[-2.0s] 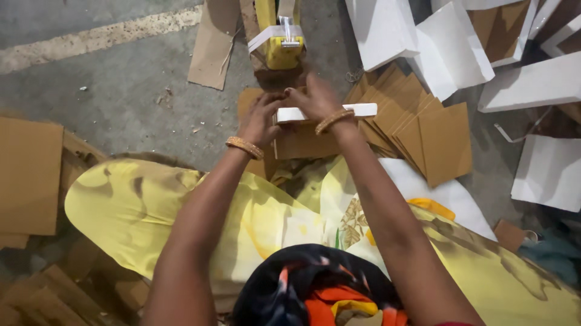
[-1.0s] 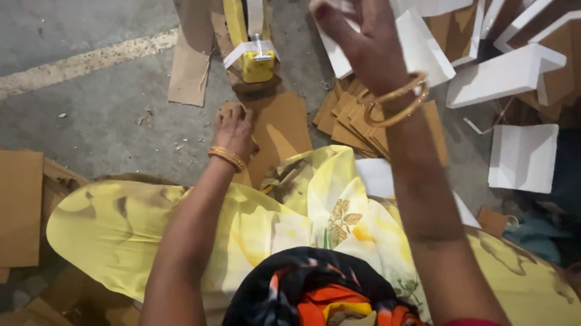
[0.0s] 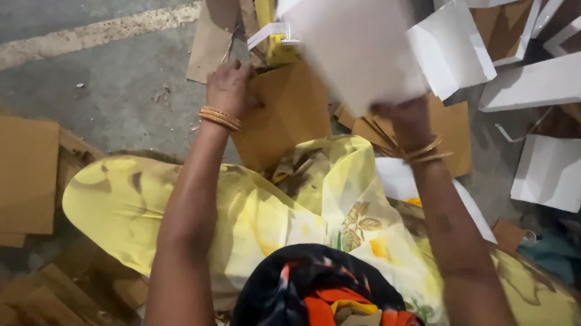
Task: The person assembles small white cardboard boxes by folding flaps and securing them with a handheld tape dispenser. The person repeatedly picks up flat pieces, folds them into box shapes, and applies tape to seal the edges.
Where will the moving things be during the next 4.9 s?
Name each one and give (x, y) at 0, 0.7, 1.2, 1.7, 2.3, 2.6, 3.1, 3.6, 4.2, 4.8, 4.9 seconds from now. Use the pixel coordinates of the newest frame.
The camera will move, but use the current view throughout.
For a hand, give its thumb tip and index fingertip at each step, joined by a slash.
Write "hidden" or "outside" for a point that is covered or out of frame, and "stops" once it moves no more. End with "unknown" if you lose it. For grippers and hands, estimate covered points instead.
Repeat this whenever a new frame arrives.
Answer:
white L-shaped folded box piece: (356, 50) (282, 145) (272, 143) (278, 127) (285, 119) (284, 120) (287, 113) (277, 107) stops
larger brown cardboard sheet: (281, 113) (288, 82) stops
left hand: (257, 103)/(252, 76) (264, 101)/(256, 89) (271, 133)/(269, 89) (280, 120)/(281, 92) (277, 120)/(270, 94) (273, 119)/(266, 91) (271, 111)/(257, 77) (272, 103)/(262, 74) (272, 103)/(261, 76) stops
right hand: (370, 110)/(379, 83) (325, 153)/(317, 139) (314, 151)/(303, 126) (298, 120)/(317, 93) (313, 108)/(339, 79) (306, 111)/(325, 85) (308, 111)/(324, 88) (297, 102)/(308, 83) (301, 24)/(296, 29) (300, 112)/(299, 111) (299, 110)/(298, 108)

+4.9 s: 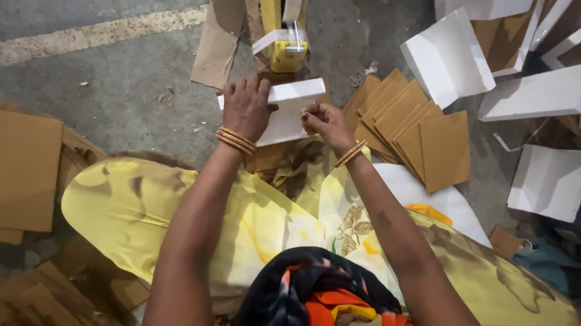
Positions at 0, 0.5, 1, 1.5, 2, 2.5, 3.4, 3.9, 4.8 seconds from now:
brown cardboard sheet: (445, 150) (445, 150) (445, 150) (445, 150) (445, 150) (445, 150) (463, 116) (316, 147) (292, 134)
left hand: (277, 106)/(266, 86) (276, 110)/(269, 88) (276, 111)/(277, 85) (275, 110)/(296, 80) (279, 111)/(301, 80) (278, 108)/(303, 79) (283, 111)/(303, 77) (275, 110)/(296, 73) (275, 129)/(288, 75)
right hand: (306, 116)/(304, 113) (301, 120)/(297, 113) (297, 121)/(294, 114) (293, 123)/(294, 114) (292, 159)/(289, 150) (441, 150)/(473, 125) (483, 127)/(488, 113) (332, 134)/(326, 123) (306, 120)/(306, 106)

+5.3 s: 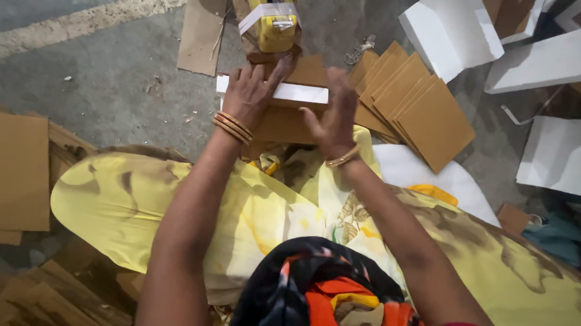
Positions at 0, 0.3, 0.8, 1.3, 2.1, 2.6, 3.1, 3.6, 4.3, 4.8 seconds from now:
white L-shaped folded box piece: (275, 91) (275, 89) (276, 86) (277, 93) (275, 98) (275, 86) (263, 72) (262, 72) (263, 75) (272, 87)
brown cardboard sheet: (281, 120) (276, 119) (281, 114) (280, 122) (281, 127) (281, 118) (271, 107) (272, 105) (272, 106) (275, 114)
left hand: (262, 87)/(283, 58) (265, 89)/(283, 55) (266, 84)/(281, 59) (266, 93)/(291, 67) (269, 105)/(273, 68) (264, 96)/(270, 76) (256, 89)/(257, 66) (259, 91)/(257, 66) (251, 82)/(259, 63) (262, 83)/(262, 76)
right hand: (304, 111)/(328, 78) (289, 121)/(316, 93) (298, 97)/(310, 77) (328, 88)/(318, 65) (295, 88)/(292, 75) (299, 94)/(295, 90) (298, 89)/(300, 92) (305, 85)/(311, 85) (292, 52)/(301, 5) (295, 66)/(303, 31)

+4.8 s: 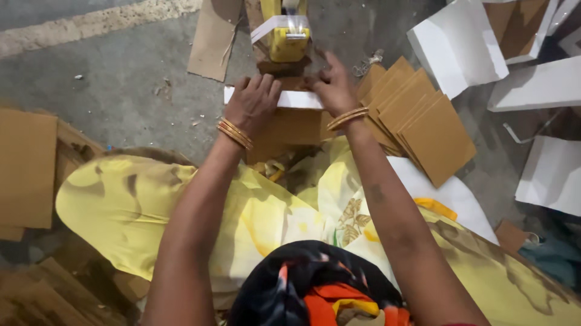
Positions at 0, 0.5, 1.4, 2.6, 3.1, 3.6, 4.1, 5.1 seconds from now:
white L-shaped folded box piece: (281, 99) (285, 101) (289, 104) (319, 90) (326, 87) (332, 82) (328, 89) (326, 100)
brown cardboard sheet: (283, 125) (289, 127) (290, 131) (315, 120) (316, 117) (332, 114) (318, 121) (318, 128)
left hand: (272, 95)/(272, 88) (276, 101)/(277, 93) (281, 105)/(285, 91) (263, 99)/(275, 80) (277, 99)/(282, 79) (291, 104)/(284, 77) (285, 109)/(283, 79) (288, 118)/(285, 92)
right hand: (305, 79)/(314, 46) (313, 86)/(308, 64) (317, 97)/(312, 83) (345, 31)/(336, 26) (305, 107)/(305, 104) (298, 111)/(296, 108) (311, 94)/(320, 74) (289, 81)/(294, 57)

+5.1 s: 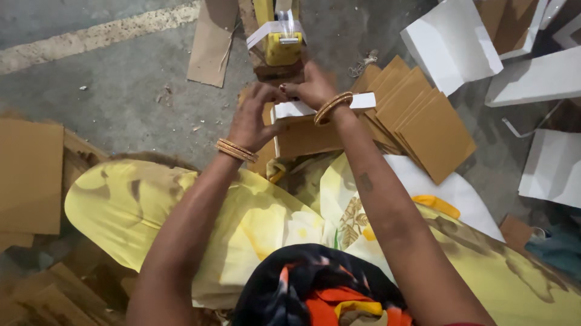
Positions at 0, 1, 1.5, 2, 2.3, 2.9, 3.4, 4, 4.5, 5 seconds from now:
white L-shaped folded box piece: (320, 106) (325, 107) (271, 94) (260, 102) (261, 103) (261, 94) (261, 99) (264, 105) (281, 115) (294, 101)
brown cardboard sheet: (313, 134) (312, 135) (289, 118) (277, 127) (278, 128) (277, 122) (276, 126) (278, 131) (279, 141) (296, 129)
left hand: (283, 124)/(279, 99) (284, 125)/(278, 91) (272, 114)/(271, 85) (275, 111)/(270, 89) (268, 108)/(272, 88) (270, 102)/(271, 85) (268, 103)/(274, 89) (273, 109)/(280, 90) (286, 126)/(296, 110) (267, 110)/(265, 93)
right hand: (283, 88)/(287, 65) (314, 119)/(310, 93) (309, 138)/(307, 129) (319, 46)/(315, 42) (292, 33)/(291, 42) (306, 109)/(305, 100) (315, 92)/(314, 63) (295, 83)/(304, 42) (321, 105)/(321, 86) (344, 115)/(333, 94)

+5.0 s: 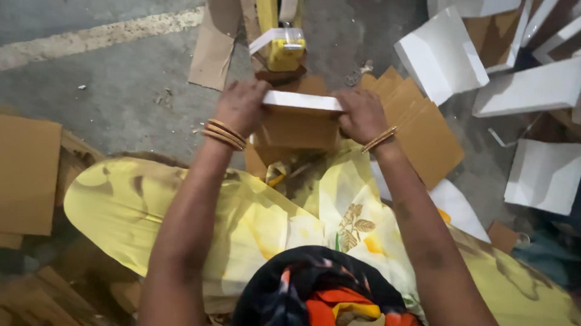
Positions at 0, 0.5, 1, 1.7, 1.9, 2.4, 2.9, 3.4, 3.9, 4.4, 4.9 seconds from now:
white L-shaped folded box piece: (295, 101) (309, 101) (320, 92) (323, 94) (323, 92) (321, 102) (319, 116) (319, 112) (322, 113) (265, 23) hidden
brown cardboard sheet: (296, 128) (305, 127) (316, 118) (320, 120) (311, 123) (307, 129) (308, 141) (308, 138) (315, 141) (252, 101) hidden
left hand: (269, 109)/(267, 92) (266, 104)/(273, 92) (279, 98)/(279, 81) (278, 104)/(278, 84) (277, 107)/(277, 90) (274, 114)/(275, 93) (286, 130)/(286, 102) (285, 126)/(288, 103) (278, 128)/(275, 106) (282, 138)/(284, 96) (282, 140)/(281, 94)
right hand: (343, 116)/(332, 95) (298, 31)/(294, 34) (290, 119)/(287, 114) (293, 122)/(293, 116) (305, 90)/(309, 76) (288, 84)/(302, 41) (283, 97)/(285, 70) (285, 92)/(295, 71) (337, 121)/(341, 99) (415, 79)/(409, 29) (420, 73)/(458, 32)

